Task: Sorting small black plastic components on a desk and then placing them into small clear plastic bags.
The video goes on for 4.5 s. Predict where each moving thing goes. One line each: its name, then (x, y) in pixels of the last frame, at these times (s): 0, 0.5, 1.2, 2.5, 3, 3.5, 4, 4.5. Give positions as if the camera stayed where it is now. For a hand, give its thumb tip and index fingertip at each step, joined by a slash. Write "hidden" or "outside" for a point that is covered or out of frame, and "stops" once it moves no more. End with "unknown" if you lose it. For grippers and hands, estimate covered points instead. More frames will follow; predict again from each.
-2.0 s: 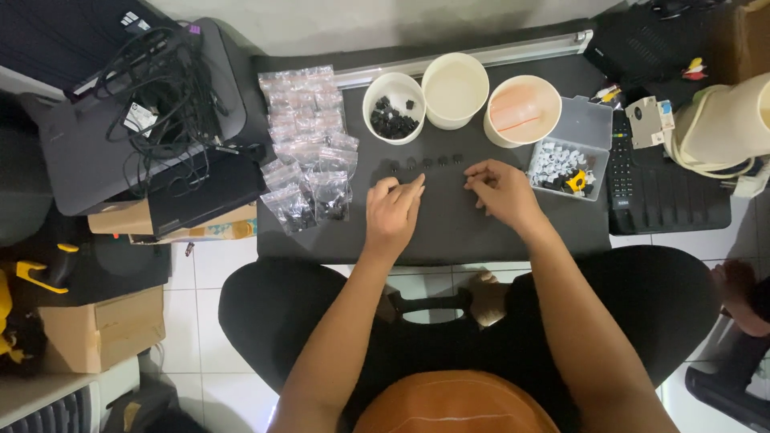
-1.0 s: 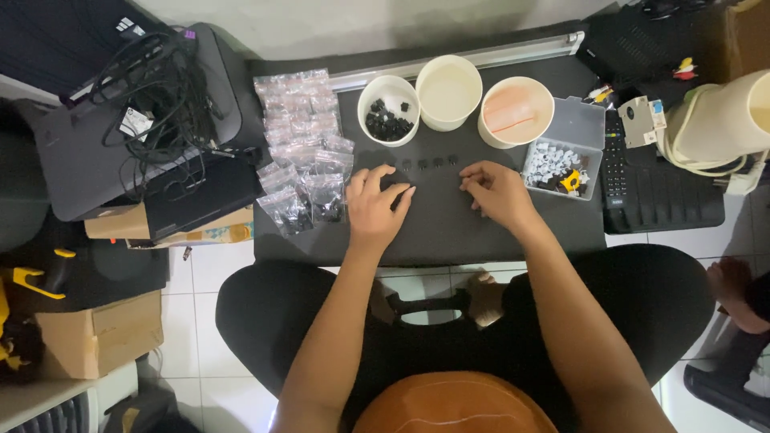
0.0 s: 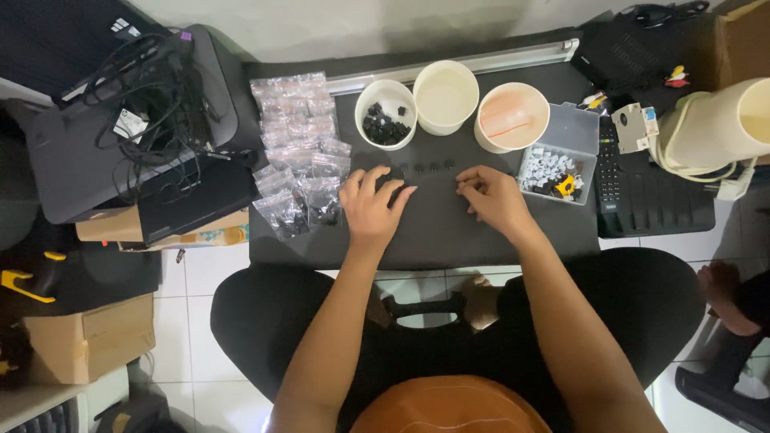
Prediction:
small black plastic component: hidden hidden hidden (442, 200) (430, 197) (422, 188) stops
left hand: (411, 185)/(400, 185) (402, 187)/(392, 181) (406, 186)/(401, 182) (442, 208)/(436, 205) (432, 202)/(422, 194) (425, 189)/(417, 178) (417, 185)/(422, 182) (417, 186)/(422, 184)
right hand: (466, 189)/(461, 182) (513, 181)/(510, 169) (511, 203)/(507, 189) (451, 194)/(447, 188) (447, 197)/(444, 189) (450, 190)/(452, 182) stops

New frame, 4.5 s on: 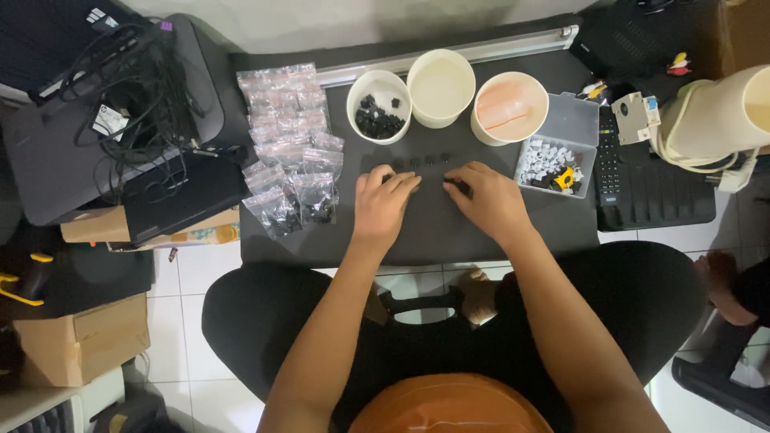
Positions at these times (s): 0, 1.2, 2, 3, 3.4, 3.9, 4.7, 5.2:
small black plastic component: hidden hidden hidden hidden hidden hidden (508, 186) (484, 183)
small black plastic component: (460, 185) (457, 184) (457, 181) (434, 178) stops
left hand: (413, 183)/(418, 182) (417, 183)/(414, 176) (414, 180)/(408, 172) (410, 182)/(403, 174) (406, 188)/(398, 180) stops
right hand: (451, 186)/(450, 178) (449, 188)/(447, 176) (438, 197)/(450, 177) (446, 180)/(444, 171) (437, 182)/(437, 177) (433, 181)/(434, 176) (508, 193)/(500, 178) (500, 192)/(489, 185)

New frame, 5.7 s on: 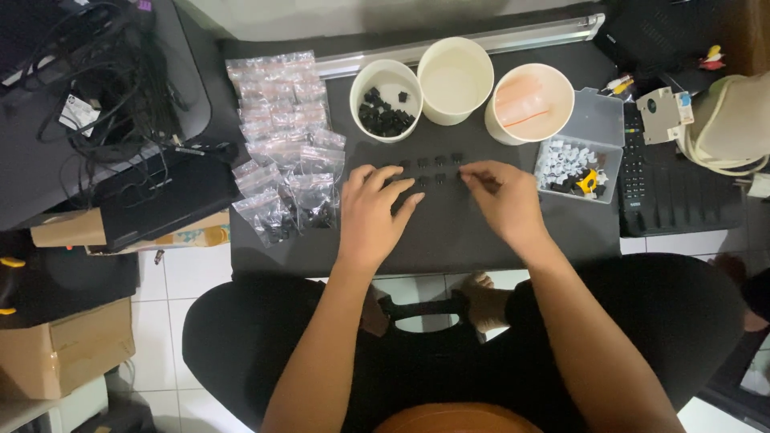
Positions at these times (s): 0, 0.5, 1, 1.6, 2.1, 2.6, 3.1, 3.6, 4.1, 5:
small black plastic component: (484, 180) (465, 181) (457, 176) stops
right hand: (468, 176)/(462, 170) (483, 170)/(476, 161) (462, 182)/(456, 174) (462, 170)/(463, 169) (460, 174)/(467, 168) (481, 209)/(499, 208) (465, 208)/(477, 201) (473, 189)/(479, 189) (525, 126)/(521, 120) (505, 112)/(527, 116)

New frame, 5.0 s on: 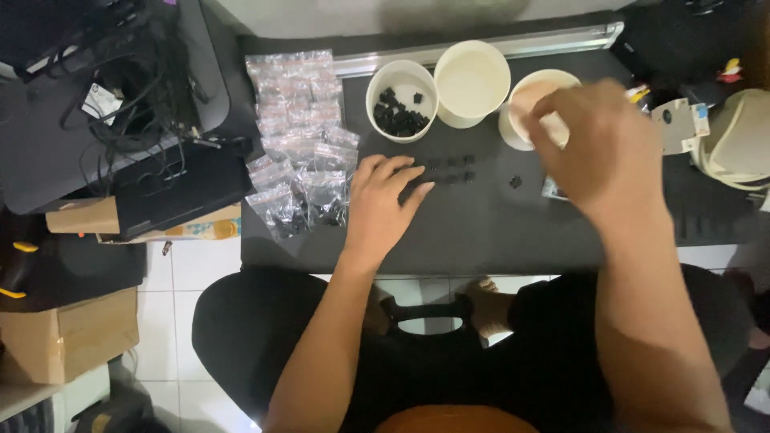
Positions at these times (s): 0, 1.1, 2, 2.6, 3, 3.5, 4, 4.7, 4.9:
clear zip bag with red seal line: hidden (467, 181) (440, 204) (438, 217) (436, 223) (446, 199) (443, 200) (451, 194) (449, 193)
left hand: (429, 184)/(421, 169) (445, 185)/(442, 184) (450, 197)/(431, 194) (456, 202)/(434, 200) (463, 211)/(426, 204) (453, 198)/(445, 172) (447, 191)/(423, 194) (450, 196)/(442, 188) (466, 227)/(448, 164)
right hand: (525, 115)/(546, 120) (500, 169)/(491, 162) (472, 184)/(469, 173) (460, 191)/(450, 183) (455, 201)/(446, 191) (467, 183)/(461, 177) (464, 191)/(467, 186) (469, 195)/(475, 190) (472, 200)/(473, 184)

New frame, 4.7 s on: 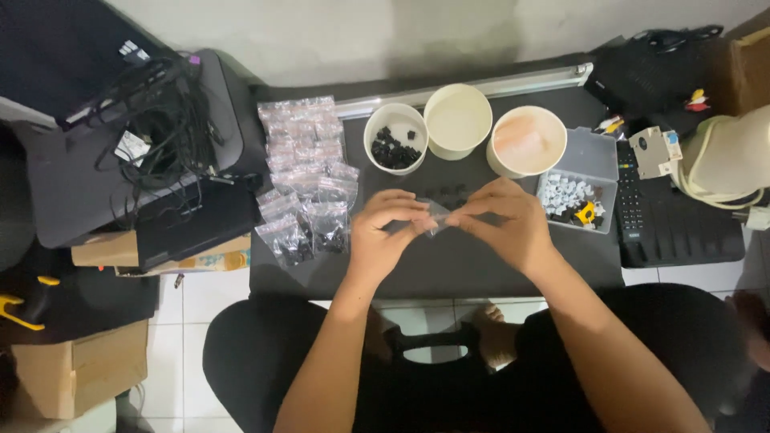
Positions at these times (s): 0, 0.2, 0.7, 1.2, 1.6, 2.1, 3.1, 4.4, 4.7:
small black plastic component: hidden hidden hidden hidden (459, 204) (461, 203) (435, 219) hidden hidden
left hand: (436, 221)/(428, 214) (452, 249)/(431, 192) (451, 244)/(447, 205) (449, 231)/(441, 202) (437, 234)/(433, 207) (438, 241)/(432, 211) (441, 247)/(432, 215) (453, 250)/(439, 204) (446, 242)/(431, 203)
right hand: (454, 220)/(459, 214) (457, 224)/(456, 210) (455, 231)/(455, 219) (467, 206)/(455, 206) (469, 204)/(473, 198) (464, 206)/(466, 198) (445, 227)/(441, 216) (449, 220)/(446, 216) (456, 216)/(446, 210)

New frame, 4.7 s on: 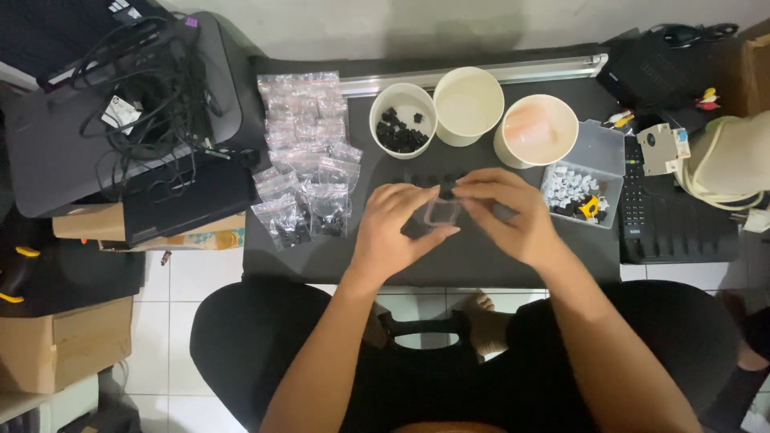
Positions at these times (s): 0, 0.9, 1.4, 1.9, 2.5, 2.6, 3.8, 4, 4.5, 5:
clear zip bag with red seal line: (442, 212) (445, 214) (438, 219) (429, 213) stops
small black plastic component: hidden hidden hidden (467, 177) (471, 178) (465, 186) (435, 213) hidden hidden hidden
left hand: (454, 230)/(441, 190) (459, 259)/(439, 174) (454, 245)/(443, 199) (445, 234)/(431, 192) (444, 237)/(430, 195) (444, 234)/(430, 194) (446, 238)/(434, 194) (445, 239)/(432, 195) (439, 231)/(422, 188) (441, 235)/(426, 192)
right hand: (466, 204)/(455, 198) (468, 223)/(454, 217) (462, 225)/(446, 224) (475, 184)/(473, 172) (477, 180)/(479, 174) (474, 185)/(474, 178) (448, 215)/(445, 212) (455, 204)/(450, 206) (458, 201)/(463, 194) (458, 191)/(464, 184)

